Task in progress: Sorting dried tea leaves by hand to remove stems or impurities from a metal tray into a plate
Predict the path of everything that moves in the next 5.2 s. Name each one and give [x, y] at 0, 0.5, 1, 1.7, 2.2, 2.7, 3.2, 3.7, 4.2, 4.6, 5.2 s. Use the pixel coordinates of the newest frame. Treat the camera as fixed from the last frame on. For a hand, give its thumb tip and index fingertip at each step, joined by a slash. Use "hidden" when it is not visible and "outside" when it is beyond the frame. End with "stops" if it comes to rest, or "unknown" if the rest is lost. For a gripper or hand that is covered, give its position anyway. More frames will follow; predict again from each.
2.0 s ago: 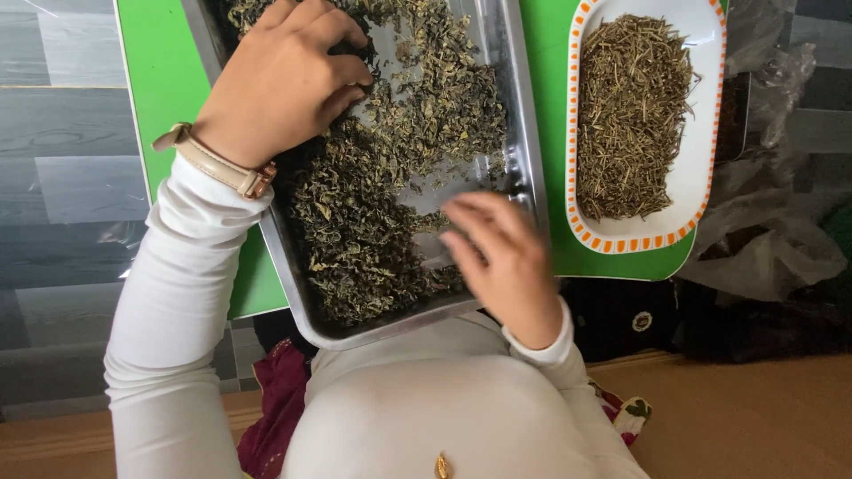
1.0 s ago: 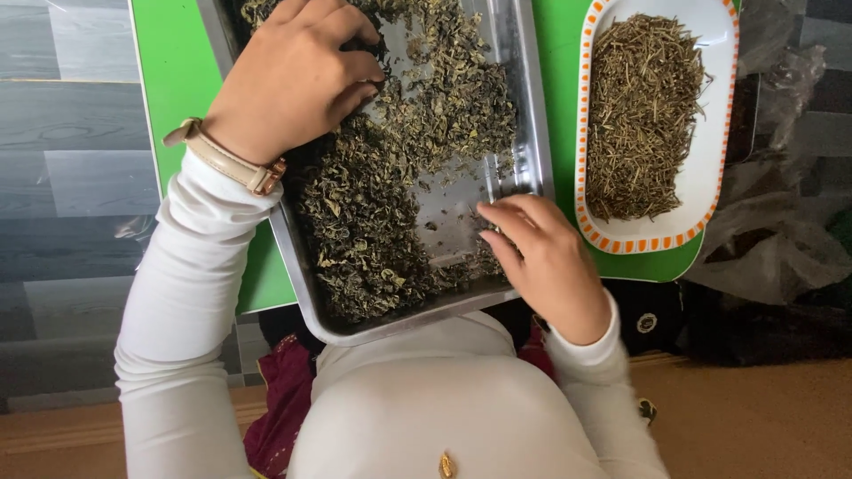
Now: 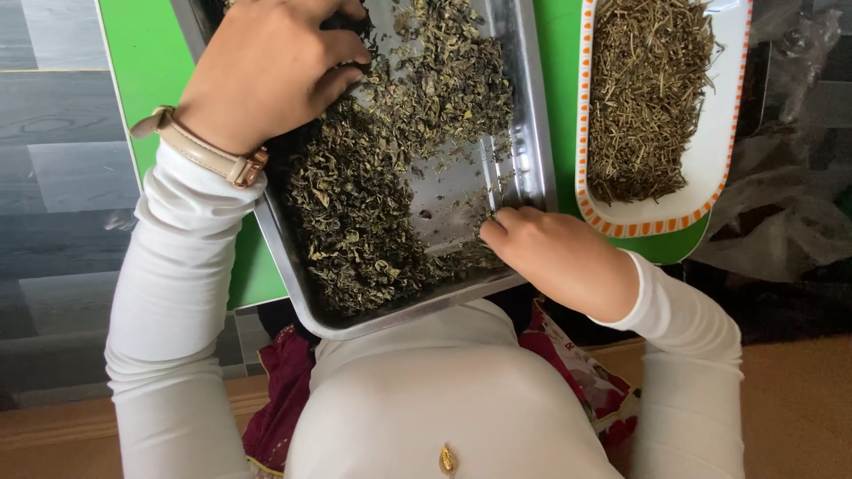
dried tea leaves: [381, 140] [382, 141] [381, 138] [372, 140] [369, 134] [359, 138] [357, 150] [337, 85] [338, 91] [330, 80] [334, 84]
metal tray: [381, 126] [381, 126] [381, 126] [381, 126] [381, 126] [381, 126] [381, 126] [381, 126] [381, 126] [381, 126] [371, 112]
left hand: [352, 71]/[358, 59] [350, 72]/[356, 58] [352, 69]/[355, 59] [339, 45]/[341, 29] [332, 27]/[328, 4] [335, 33]/[330, 15] [345, 39]/[342, 20] [455, 199]/[486, 175] [484, 187]/[497, 134] [486, 245]/[503, 238] [497, 258]/[515, 250]
right hand: [521, 245]/[510, 241] [423, 265]/[402, 253] [442, 288]/[438, 285] [452, 187]/[429, 154] [515, 137]/[495, 68] [510, 111]/[485, 74] [411, 128]/[383, 92] [513, 213]/[513, 172] [483, 249]/[478, 229] [535, 234]/[532, 211] [556, 236]/[551, 213]

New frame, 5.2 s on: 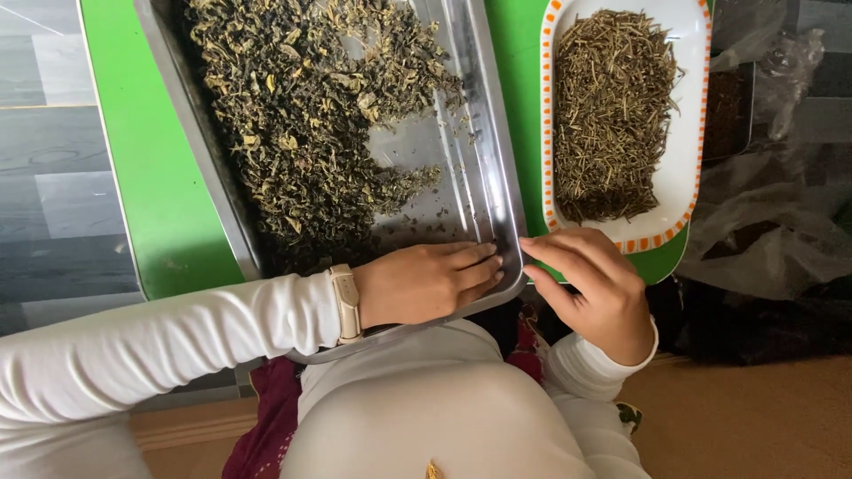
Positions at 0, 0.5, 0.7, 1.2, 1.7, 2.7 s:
metal tray: [343, 140] [344, 136] [345, 137] [354, 144] [401, 233] [401, 233]
left hand: [475, 280]/[493, 273] [417, 297]/[423, 303] [394, 298]/[386, 303] [430, 285]/[450, 276] [389, 278]/[377, 226] [410, 259]/[395, 165]
right hand: [529, 261]/[522, 238] [523, 261]/[516, 241] [500, 267]/[489, 255] [491, 272]/[481, 258] [486, 273]/[475, 258] [484, 282]/[475, 258]

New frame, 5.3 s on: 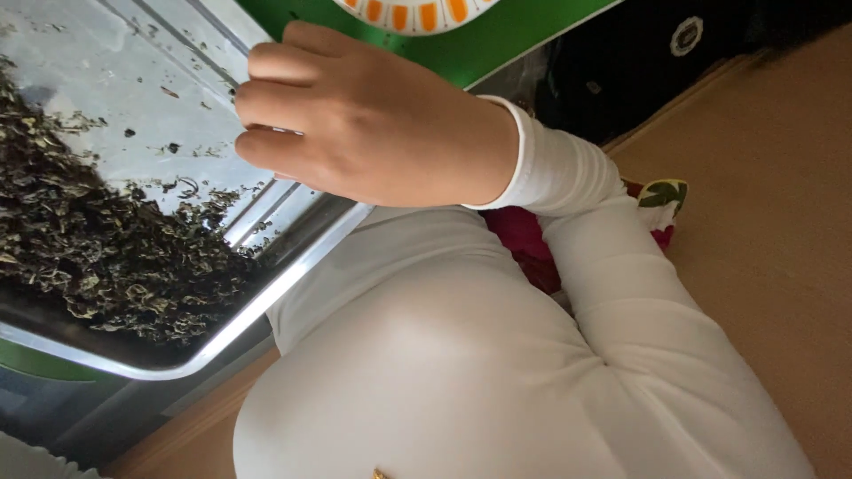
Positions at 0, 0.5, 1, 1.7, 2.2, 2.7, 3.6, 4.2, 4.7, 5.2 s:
dried tea leaves: hidden hidden [113, 226] [49, 168] [70, 138] [88, 112] [56, 124] [100, 109] outside outside
right hand: [265, 141]/[280, 141] [281, 145]/[270, 139] [276, 143]/[246, 135] [247, 134]/[208, 122] [289, 132]/[252, 124] [285, 125]/[261, 123] [276, 119]/[260, 121] [274, 121]/[262, 125] [273, 122]/[245, 121] [185, 194]/[140, 187]

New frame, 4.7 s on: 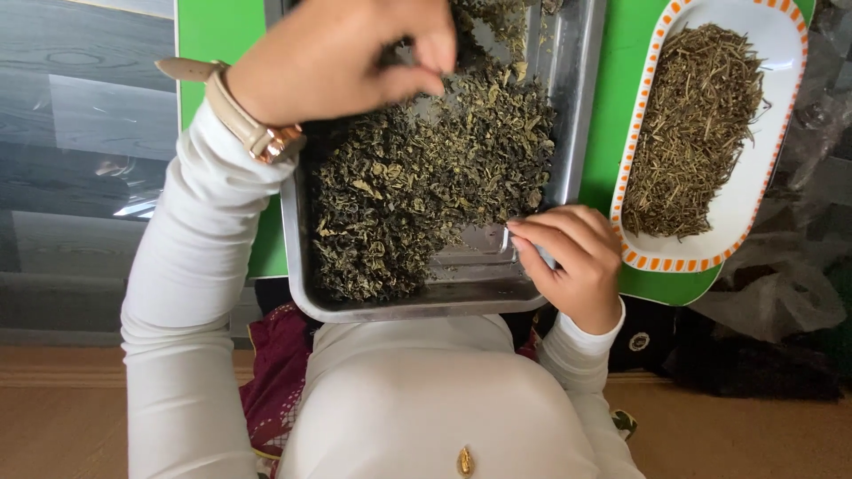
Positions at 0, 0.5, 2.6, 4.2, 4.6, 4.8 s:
left hand: [440, 92]/[440, 62] [458, 239]/[462, 206] unknown
right hand: [516, 230]/[514, 224] [467, 235]/[481, 225] [478, 212]/[477, 201] [488, 209]/[493, 185] stops

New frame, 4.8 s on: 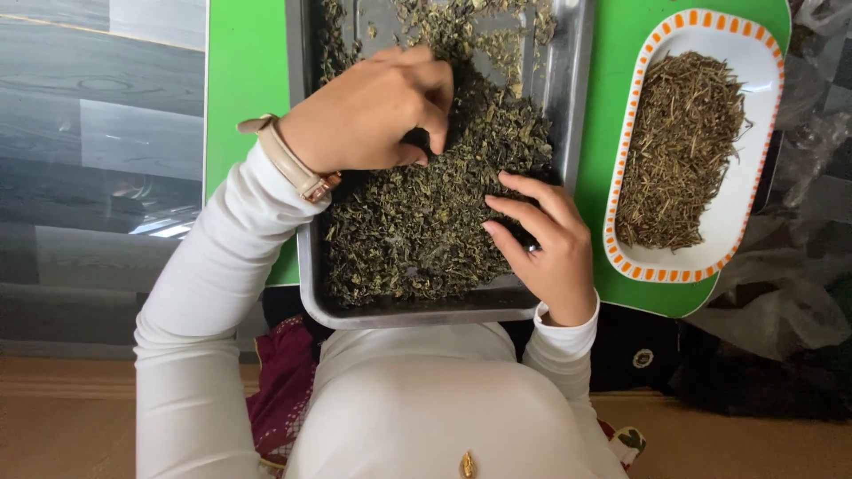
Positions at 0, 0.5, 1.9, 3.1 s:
left hand: [413, 154]/[434, 149] [424, 110]/[424, 96] [415, 142]/[426, 132] [424, 109]/[430, 106]
right hand: [487, 225]/[489, 201] [486, 224]/[489, 201] [485, 226]/[488, 202] [486, 232]/[486, 223]

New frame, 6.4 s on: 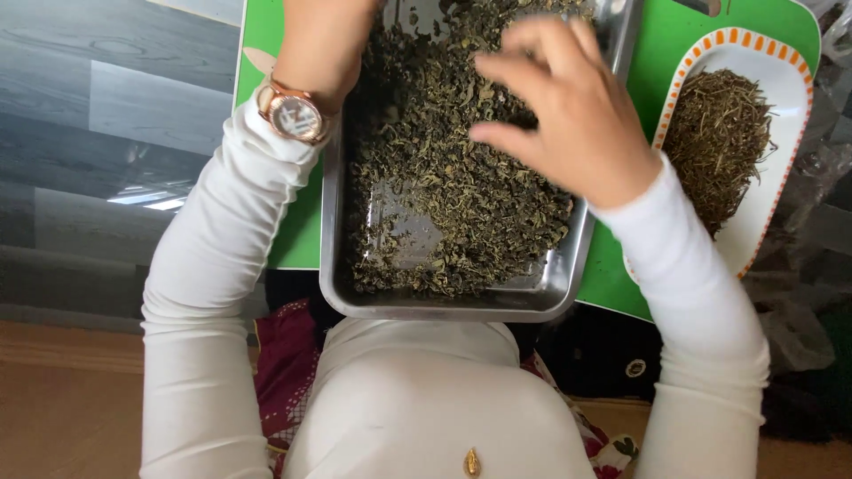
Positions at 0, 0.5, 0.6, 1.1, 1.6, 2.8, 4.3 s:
dried tea leaves: [459, 166] [458, 172] [458, 180] [467, 165] [479, 159] [476, 165] [465, 153]
right hand: [475, 125]/[476, 62] [386, 132]/[381, 2] [376, 180]/[387, 55] [454, 173]/[445, 157] [501, 248]/[483, 226] [507, 110]/[501, 70] [444, 152]/[450, 159]

